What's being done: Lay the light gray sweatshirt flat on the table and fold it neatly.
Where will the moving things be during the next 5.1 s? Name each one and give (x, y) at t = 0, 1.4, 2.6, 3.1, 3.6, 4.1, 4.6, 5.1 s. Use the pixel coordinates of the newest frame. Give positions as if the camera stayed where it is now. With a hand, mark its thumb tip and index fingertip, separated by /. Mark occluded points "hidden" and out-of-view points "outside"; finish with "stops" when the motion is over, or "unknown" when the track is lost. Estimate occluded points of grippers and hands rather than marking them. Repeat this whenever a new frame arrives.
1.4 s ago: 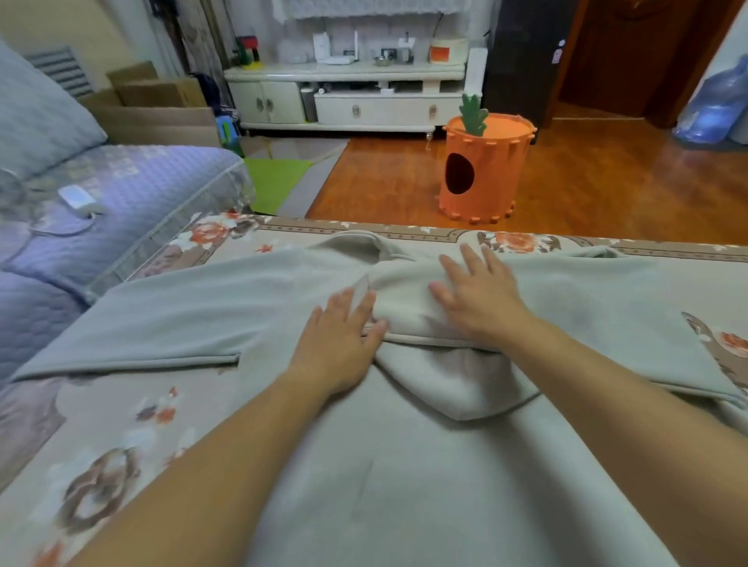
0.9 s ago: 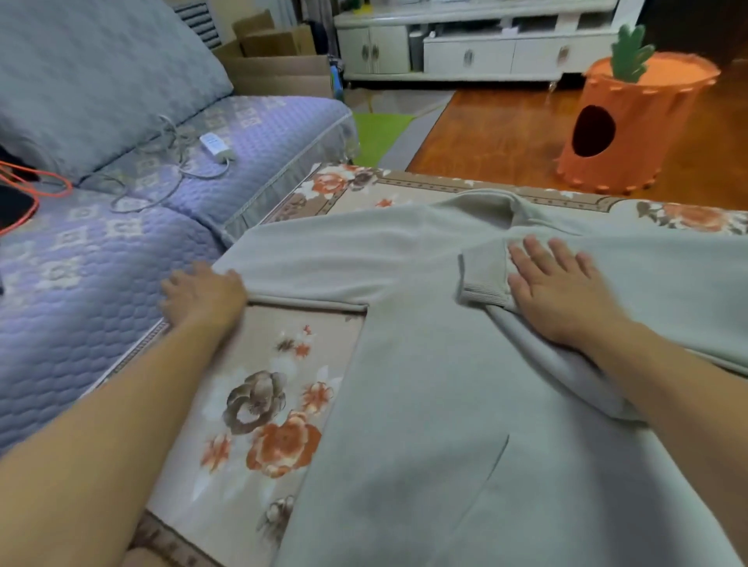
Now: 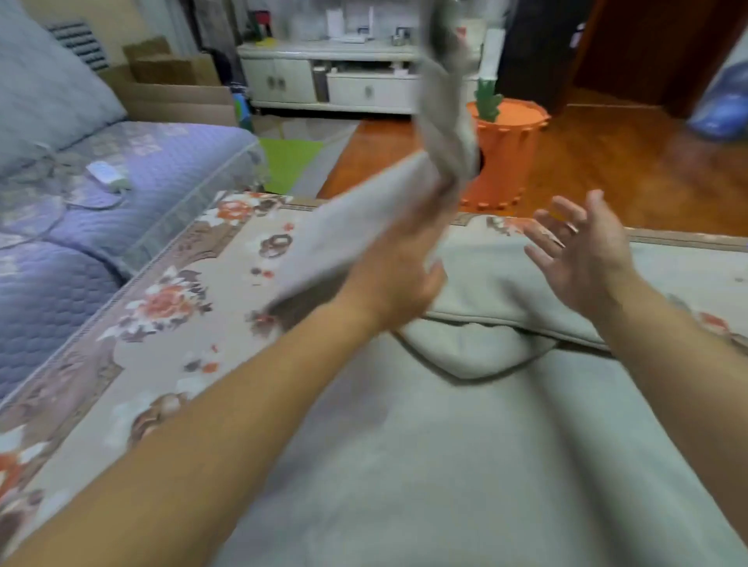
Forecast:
light gray sweatshirt: (462, 386) (463, 390) (505, 476) (501, 474) (473, 442) (464, 424) (541, 439) (545, 459)
left hand: (434, 263)/(448, 203) (356, 266)/(345, 251) (232, 558)/(187, 527) outside/(237, 560) (252, 500)/(231, 485) (229, 442)/(218, 448) (462, 317)/(448, 286) (339, 379)/(297, 378)
right hand: (591, 194)/(545, 204) (506, 279)/(511, 265) (647, 484)/(650, 434) (654, 426)/(663, 395) (459, 250)/(467, 231) (452, 242)/(477, 236) outside (716, 402)/(723, 402)

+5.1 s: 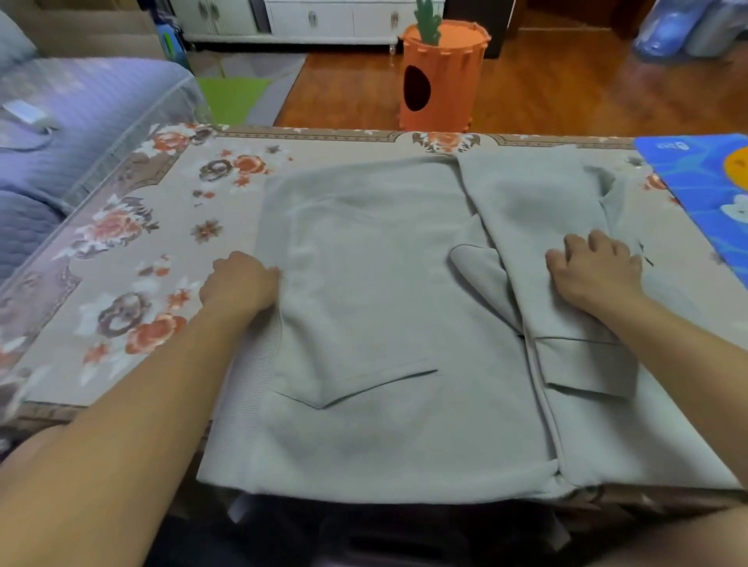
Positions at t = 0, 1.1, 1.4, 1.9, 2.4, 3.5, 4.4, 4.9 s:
light gray sweatshirt: (438, 310) (409, 303) (417, 294) (408, 302) (433, 272) (431, 278) (426, 280) (422, 288)
left hand: (272, 268)/(238, 273) (335, 444)/(366, 385) (287, 409)/(353, 367) (240, 405)/(290, 426) (258, 296)/(268, 288) (426, 322)/(418, 277) (339, 283)/(314, 249) (366, 180)/(354, 164)
right hand: (559, 252)/(571, 256) (491, 444)/(474, 361) (543, 437)/(494, 353) (605, 418)/(544, 420) (550, 288)/(543, 282) (541, 301)/(562, 274) (519, 283)/(533, 254) (492, 174)/(495, 169)

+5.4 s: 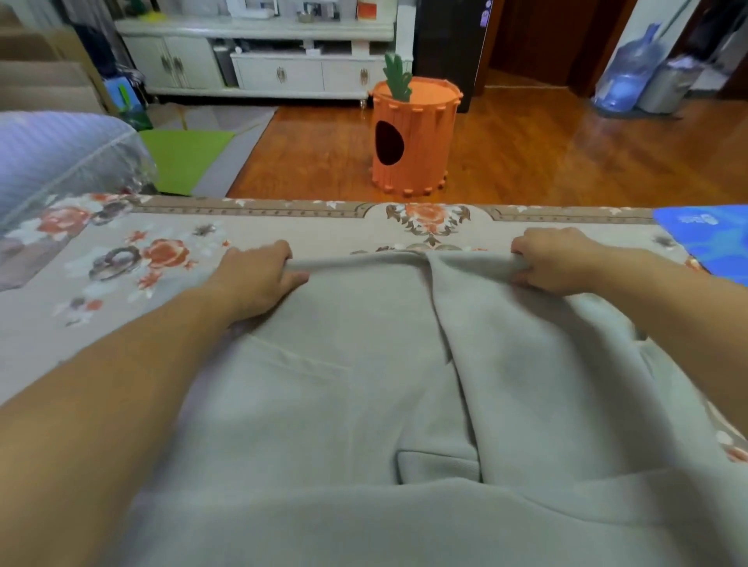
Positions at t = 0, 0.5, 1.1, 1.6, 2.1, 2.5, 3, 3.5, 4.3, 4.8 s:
light gray sweatshirt: (415, 427) (431, 509) (442, 499) (442, 468) (441, 465) (443, 494) (414, 505) (404, 503) (399, 491) (423, 504)
left hand: (304, 272)/(284, 267) (127, 396)/(176, 370) (137, 411)/(170, 366) (447, 352)/(458, 294) (315, 357)/(352, 315) (178, 368)/(249, 316) (111, 487)/(181, 425) (609, 462)/(571, 372) (542, 426)/(501, 356) (210, 517)/(201, 426)
right hand: (511, 276)/(519, 265) (665, 387)/(643, 375) (675, 328)/(652, 309) (569, 318)/(563, 270) (573, 293)/(541, 277) (689, 346)/(643, 333) (697, 482)/(633, 448) outside/(671, 495) (580, 342)/(588, 294) (529, 393)/(549, 339)

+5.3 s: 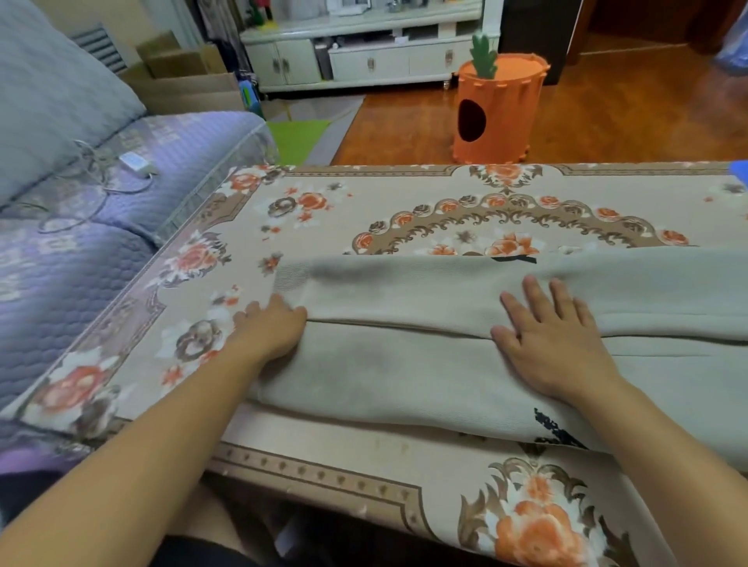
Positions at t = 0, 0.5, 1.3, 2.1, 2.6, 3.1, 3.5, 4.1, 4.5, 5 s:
light gray sweatshirt: (491, 345) (503, 348) (402, 345) (467, 341) (490, 352) (479, 341) (488, 348) (515, 353) (511, 352) (506, 353)
left hand: (296, 308)/(274, 301) (289, 294)/(258, 313) (159, 267)/(147, 270) (545, 335)/(540, 333) (457, 311)/(458, 307) (557, 365)/(547, 361) (429, 330)/(448, 317) (466, 349)/(450, 306) (484, 368)/(480, 323) (373, 343)/(367, 322)
right hand: (498, 322)/(505, 287) (500, 321)/(507, 288) (418, 344)/(420, 304) (554, 306)/(539, 320) (524, 385)/(545, 404) (578, 306)/(550, 342) (553, 295)/(555, 309) (650, 323)/(669, 283) (519, 276)/(529, 250) (498, 252)/(540, 260)

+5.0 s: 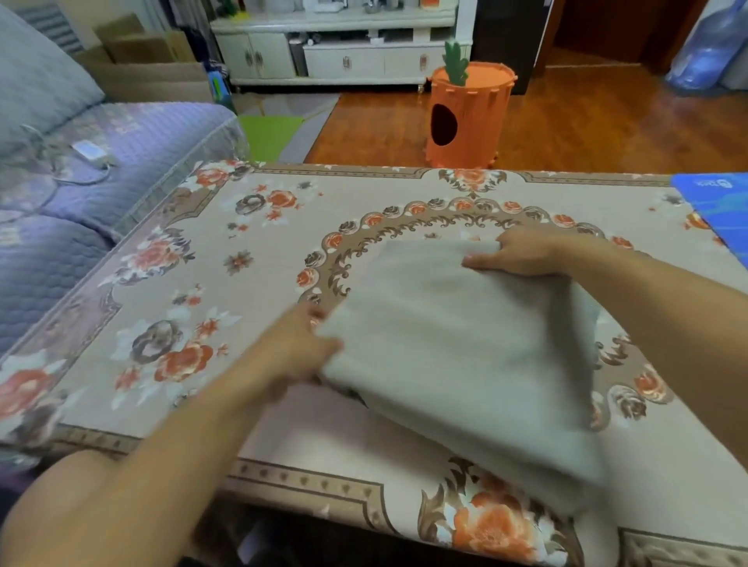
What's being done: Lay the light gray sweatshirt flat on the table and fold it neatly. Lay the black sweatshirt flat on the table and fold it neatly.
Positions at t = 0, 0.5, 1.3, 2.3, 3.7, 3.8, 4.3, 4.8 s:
light gray sweatshirt: (467, 351) (434, 335) (430, 324) (500, 375) outside stops
left hand: (339, 342)/(333, 322) (401, 307)/(385, 270) (364, 350)/(315, 324) (497, 270)/(475, 284) outside/(724, 275) (660, 328)/(625, 304) outside/(31, 465) outside
right hand: (461, 254)/(501, 262) (497, 248)/(509, 208) (499, 330)/(514, 330) (615, 256)/(621, 261) outside (726, 278)/(696, 251) (155, 340)/(163, 321) outside

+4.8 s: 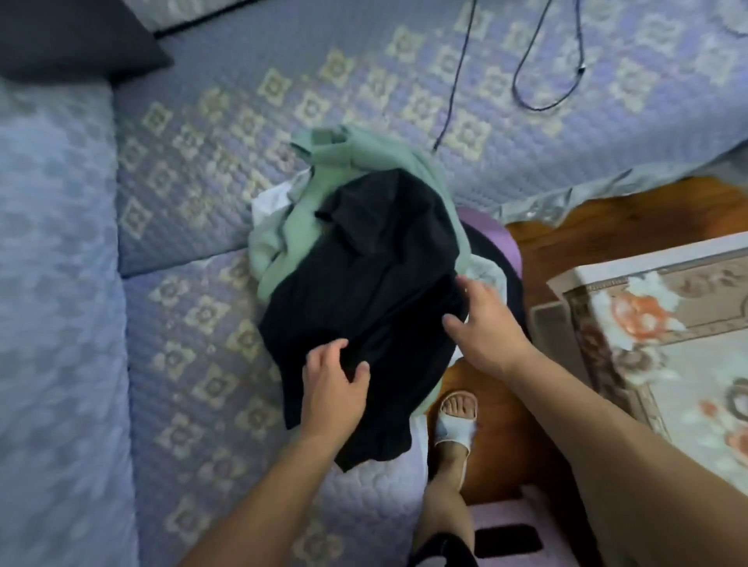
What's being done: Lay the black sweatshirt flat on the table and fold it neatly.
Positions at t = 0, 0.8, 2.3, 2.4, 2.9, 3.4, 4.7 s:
black sweatshirt: (368, 310) (533, 452) outside outside outside outside hidden
left hand: (364, 362)/(346, 341) (373, 427)/(375, 412) unknown
right hand: (445, 316)/(459, 277) (704, 556)/(688, 502) unknown

